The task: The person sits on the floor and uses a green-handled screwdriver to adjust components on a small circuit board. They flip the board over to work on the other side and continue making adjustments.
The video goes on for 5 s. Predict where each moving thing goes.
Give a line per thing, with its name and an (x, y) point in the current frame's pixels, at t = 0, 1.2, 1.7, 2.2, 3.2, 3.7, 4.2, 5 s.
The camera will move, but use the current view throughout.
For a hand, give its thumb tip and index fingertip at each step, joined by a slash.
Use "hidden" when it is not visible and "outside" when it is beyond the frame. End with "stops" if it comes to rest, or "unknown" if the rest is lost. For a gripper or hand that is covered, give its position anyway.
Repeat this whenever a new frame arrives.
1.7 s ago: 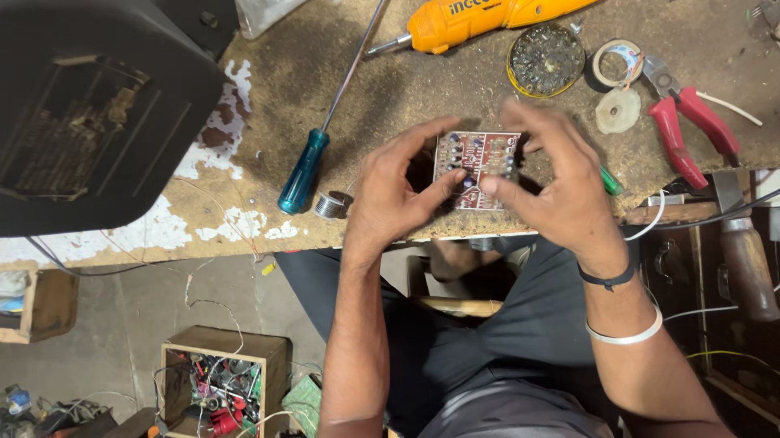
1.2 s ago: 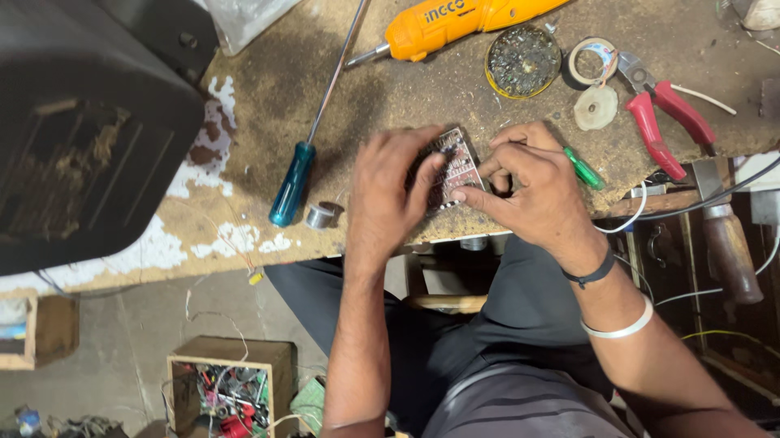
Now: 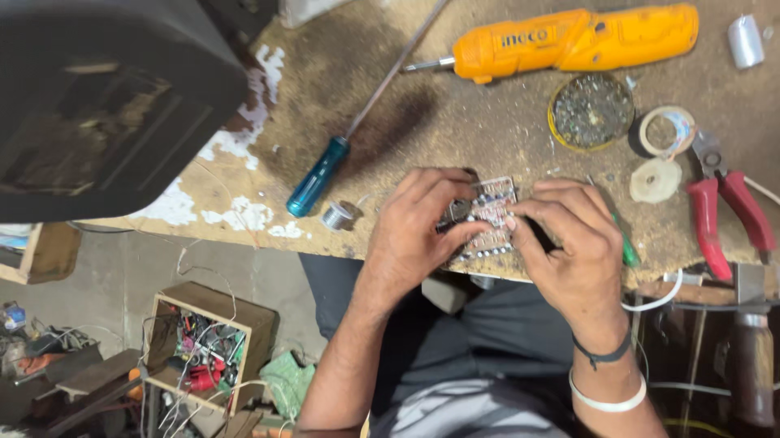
left hand: (491, 231)/(472, 192) (497, 232)/(481, 201) (499, 232)/(480, 201) (503, 232)/(485, 195) (374, 346)/(382, 336) unknown
right hand: (513, 221)/(516, 205) (521, 213)/(517, 203) (529, 219)/(508, 202) (532, 220)/(503, 195) (526, 222)/(518, 187) (517, 216)/(509, 179) (519, 217)/(521, 177) (387, 372)/(386, 259)

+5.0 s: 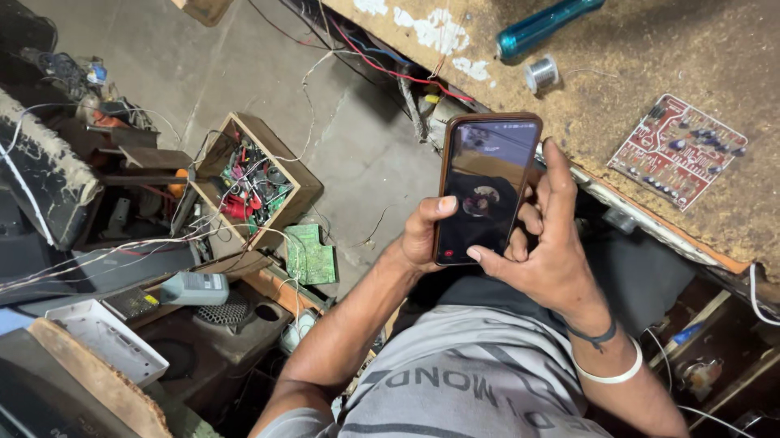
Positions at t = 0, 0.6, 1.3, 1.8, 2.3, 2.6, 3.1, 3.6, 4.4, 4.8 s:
small red circuit board: (678, 152) (678, 152) (678, 152) (678, 152) (678, 152) (678, 152) (678, 152) (689, 163) (696, 175) (695, 180)
small green-handled screwdriver: outside outside outside outside outside outside outside outside outside (774, 277)
smartphone in a brown case: (486, 189) (388, 233) hidden hidden (402, 250) hidden hidden hidden hidden hidden
left hand: (447, 202)/(525, 197) (394, 251)/(385, 235) (396, 273)/(394, 263) (415, 262)/(413, 251) (422, 254)/(421, 243) (428, 229)/(430, 218) (657, 201)/(688, 145) (682, 225)/(736, 83) (656, 225)/(724, 138) (662, 234)/(706, 149)
right hand: (479, 256)/(551, 150) (433, 293)/(427, 248) (382, 312)/(376, 295) (413, 314)/(414, 298) (432, 317)/(431, 306) (481, 312)/(481, 303) (675, 311)/(679, 304) outside (731, 239)/(744, 216) (737, 245)/(755, 228)

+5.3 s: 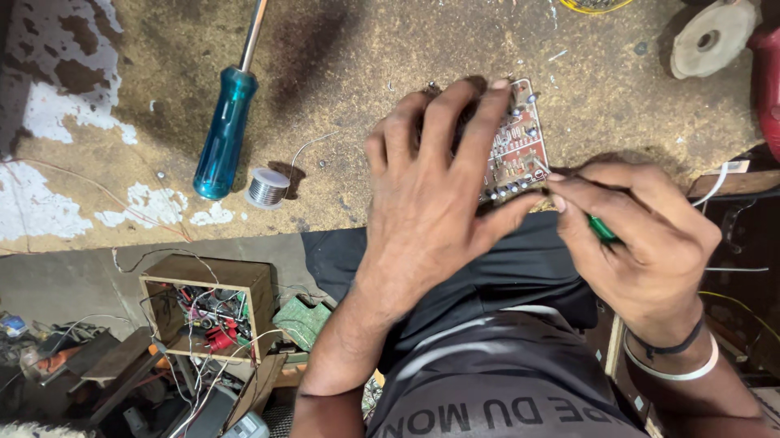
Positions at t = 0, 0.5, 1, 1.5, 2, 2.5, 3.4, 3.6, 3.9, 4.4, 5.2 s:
small red circuit board: (503, 148) (515, 134) (516, 135) (512, 127) (503, 120) (503, 127) (504, 112) (509, 119) (507, 117) stops
small green-handled screwdriver: (595, 221) (619, 177) (580, 179) (608, 179) (599, 169) (586, 178) (580, 164) (585, 176) (592, 186) (587, 189) (605, 149)
left hand: (538, 202)/(497, 90) (550, 190)/(529, 77) (545, 193)/(527, 73) (543, 190)/(525, 66) (532, 179)/(522, 55) (532, 174)/(523, 53) (536, 170)/(519, 46) (541, 173)/(527, 45) (546, 175)/(518, 54) (544, 181)/(521, 58) (535, 174)/(521, 49)
right hand: (563, 196)/(564, 172) (577, 188)/(568, 151) (549, 163)/(546, 137) (580, 179)/(574, 156) (574, 165)/(564, 144) (557, 176)/(558, 159) (550, 151)/(545, 133) (556, 160)/(555, 140) (565, 166)/(566, 150) (560, 168)/(561, 146) (570, 129)/(568, 114)

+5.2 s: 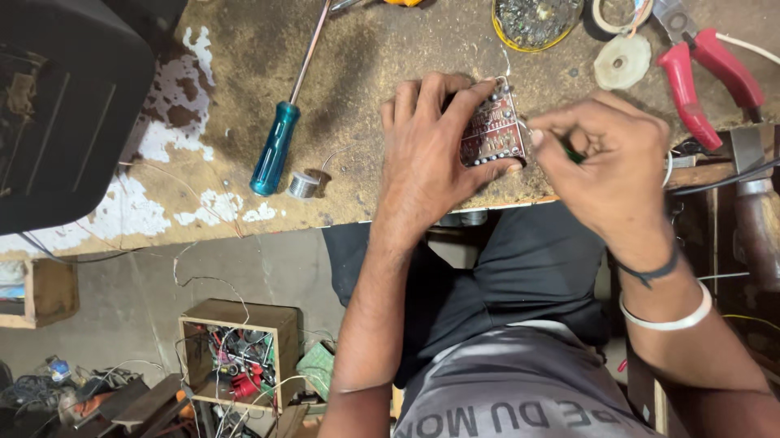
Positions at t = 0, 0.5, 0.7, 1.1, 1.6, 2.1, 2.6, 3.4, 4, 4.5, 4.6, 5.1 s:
small red circuit board: (486, 127) (486, 127) (484, 134) (486, 143) stops
small green-handled screwdriver: (564, 147) (562, 169) (555, 182) (557, 179) (560, 182) (581, 177) (576, 176) (562, 178) (569, 184) (585, 177) (576, 177) (565, 186)
left hand: (516, 176)/(489, 80) (518, 176)/(484, 84) (521, 169)/(481, 86) (519, 172)/(474, 97) (517, 176)/(473, 101) (520, 168)/(475, 97) stops
right hand: (537, 137)/(533, 125) (542, 159)/(538, 140) (535, 168)/(531, 153) (536, 171)/(532, 150) (538, 182)/(537, 154) (560, 165)/(551, 140) (555, 166)/(547, 144) (545, 168)/(537, 143) (549, 169)/(536, 147) (556, 169)/(546, 143) (555, 170)/(543, 145) (547, 177)/(537, 149)

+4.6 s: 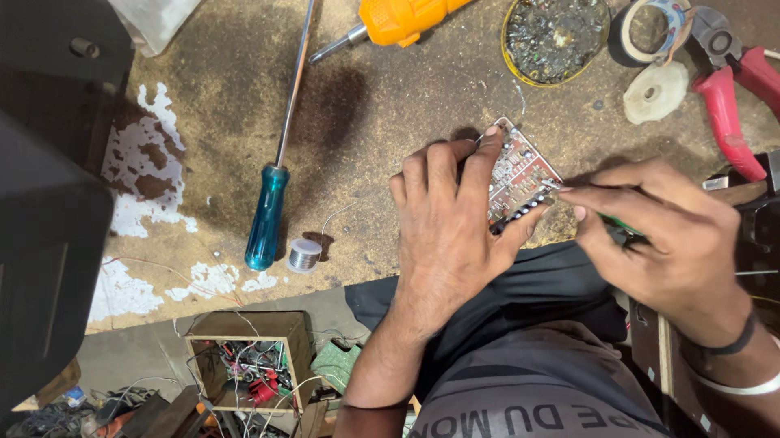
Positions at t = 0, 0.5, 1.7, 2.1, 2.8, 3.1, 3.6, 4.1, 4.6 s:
small green-handled screwdriver: (609, 219) (596, 226) (599, 229) (588, 221) (583, 213) (587, 216) (592, 217) (592, 213) (602, 212)
right hand: (583, 208)/(570, 184) (573, 212)/(563, 187) (570, 208)/(562, 185) (560, 202)/(552, 182) (564, 200)/(557, 179) (565, 199)/(556, 179) (569, 198)/(556, 179) (566, 195)/(559, 176) (575, 196)/(565, 178)

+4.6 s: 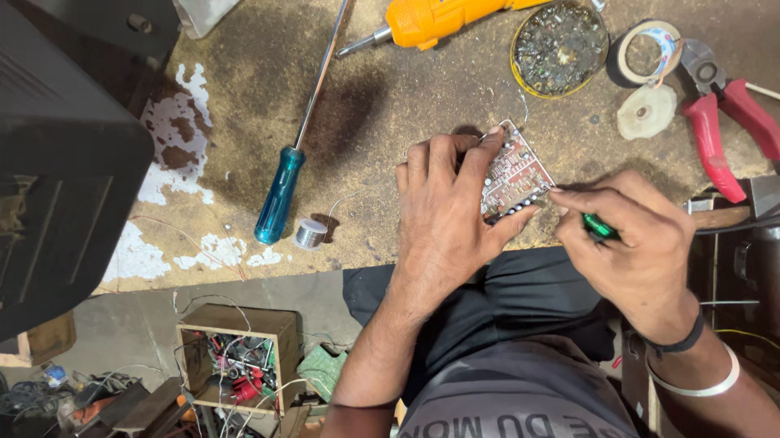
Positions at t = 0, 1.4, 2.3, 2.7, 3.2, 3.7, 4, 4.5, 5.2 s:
small red circuit board: (506, 173) (505, 175) (506, 160) (505, 159) (503, 156) stops
small green-handled screwdriver: (592, 223) (619, 192) (585, 230) (580, 226) (565, 240) (572, 227) (566, 240) (577, 220) (593, 191)
left hand: (535, 214)/(496, 132) (528, 214)/(497, 131) (515, 211)/(493, 118) (512, 211)/(494, 119) (515, 204)/(489, 116) (513, 203)/(487, 114) (513, 204)/(489, 116) (511, 198)/(488, 113) (505, 199)/(488, 113)
right hand: (568, 206)/(560, 187) (581, 175)/(587, 158) (558, 209)/(552, 190) (557, 207)/(548, 189) (545, 207)/(540, 186) (550, 205)/(547, 187) (548, 207)/(542, 188) (547, 204)/(535, 186) (555, 184)/(551, 160)

